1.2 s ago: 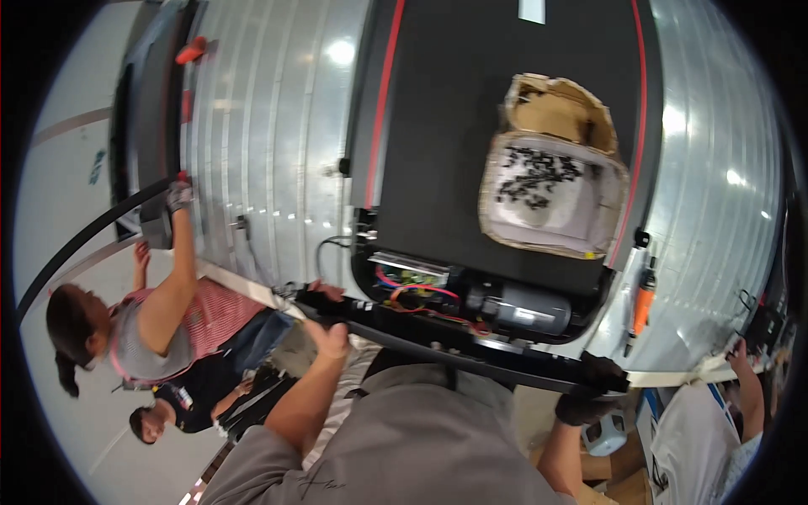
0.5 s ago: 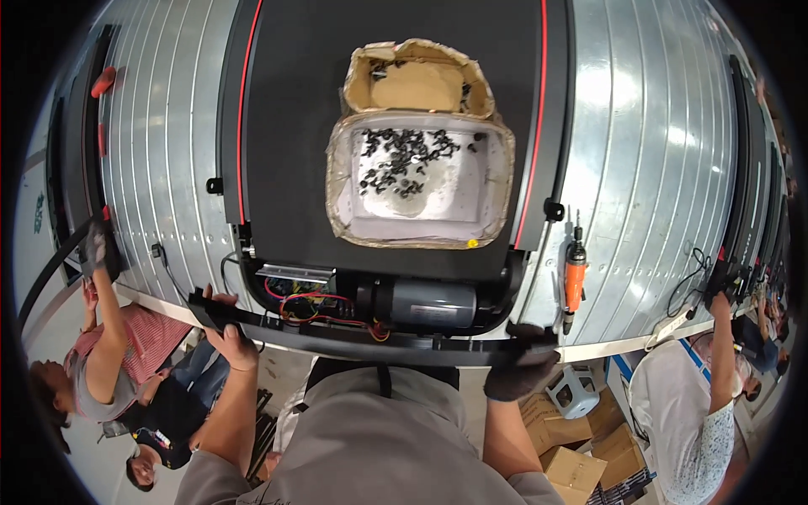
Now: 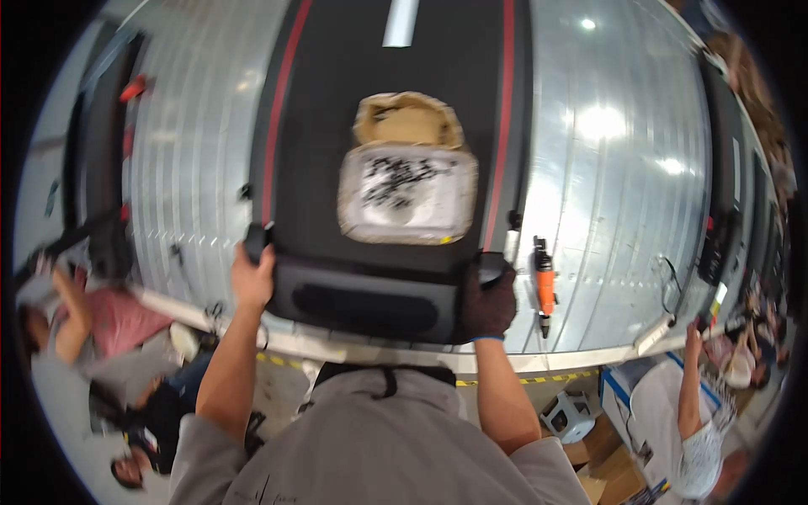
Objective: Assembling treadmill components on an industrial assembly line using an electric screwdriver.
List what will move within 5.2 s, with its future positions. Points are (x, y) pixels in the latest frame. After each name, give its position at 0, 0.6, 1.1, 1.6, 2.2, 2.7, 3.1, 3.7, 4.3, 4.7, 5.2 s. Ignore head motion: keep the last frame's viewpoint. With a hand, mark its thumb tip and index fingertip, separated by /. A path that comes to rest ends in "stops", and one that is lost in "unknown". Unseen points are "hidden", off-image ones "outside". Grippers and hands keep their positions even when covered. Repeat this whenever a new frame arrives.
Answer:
black plastic motor cover: (369, 303) (386, 264) (386, 257) (485, 276) (512, 282) stops
orange electric screwdriver: (544, 285) (544, 285) (526, 241) (559, 307) (500, 296) (456, 279) (457, 288) (404, 262) (403, 255) (411, 286) (389, 273)
black treadmill with red stripes: (394, 133) (394, 133) (404, 100) (450, 122) (473, 131) stops
small black screw: hidden hidden hidden hidden hidden (443, 223) (435, 234) (449, 205) (464, 241) hidden hidden
left hand: (276, 244)/(262, 244) (305, 210)/(291, 216) (297, 190)/(284, 207) (378, 249)/(353, 237) (442, 172)/(440, 170) (437, 214)/(442, 220) (430, 223)/(434, 232) (448, 210)/(447, 216) (461, 240)/(458, 244) (531, 334)/(543, 316) (512, 320)/(535, 295)
right hand: (476, 270)/(508, 264) (503, 251)/(547, 228) (514, 253)/(536, 234) (544, 313)/(545, 307) (483, 308)/(491, 301) (450, 303)/(465, 277) (447, 312)/(464, 287) (377, 269)/(390, 256) (384, 241)/(399, 238) (374, 262)/(385, 259) (321, 289)/(332, 289)

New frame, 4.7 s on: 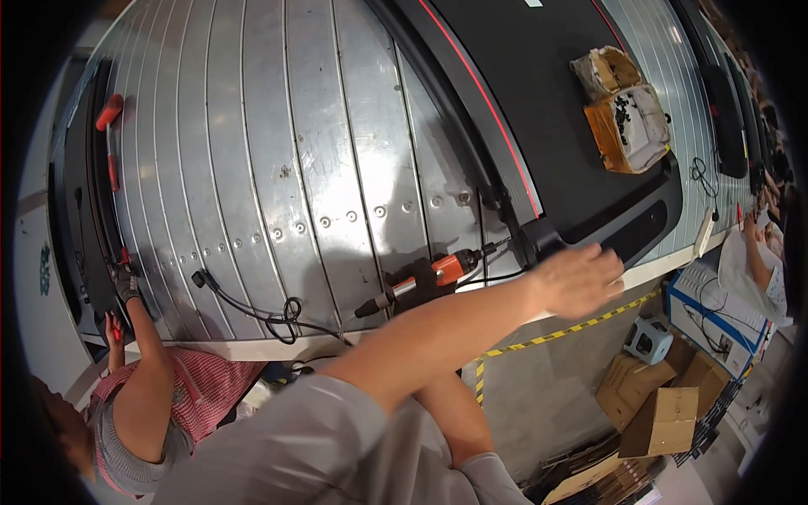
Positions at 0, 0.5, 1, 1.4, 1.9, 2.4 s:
orange electric screwdriver: (442, 271) (414, 265) (449, 300) (474, 278) (422, 262) (416, 291)
small black screw: hidden hidden hidden hidden (403, 195) (392, 239)
left hand: (591, 283)/(598, 261) (565, 274)/(582, 240) (467, 103)/(470, 99) (410, 98)/(405, 95) (397, 187)/(401, 194) (388, 232)/(395, 234)
right hand: (396, 259)/(406, 251) (345, 309)/(357, 304) (416, 296)/(432, 294) (449, 283)/(475, 269) (409, 283)/(434, 257) (402, 312)/(413, 286)

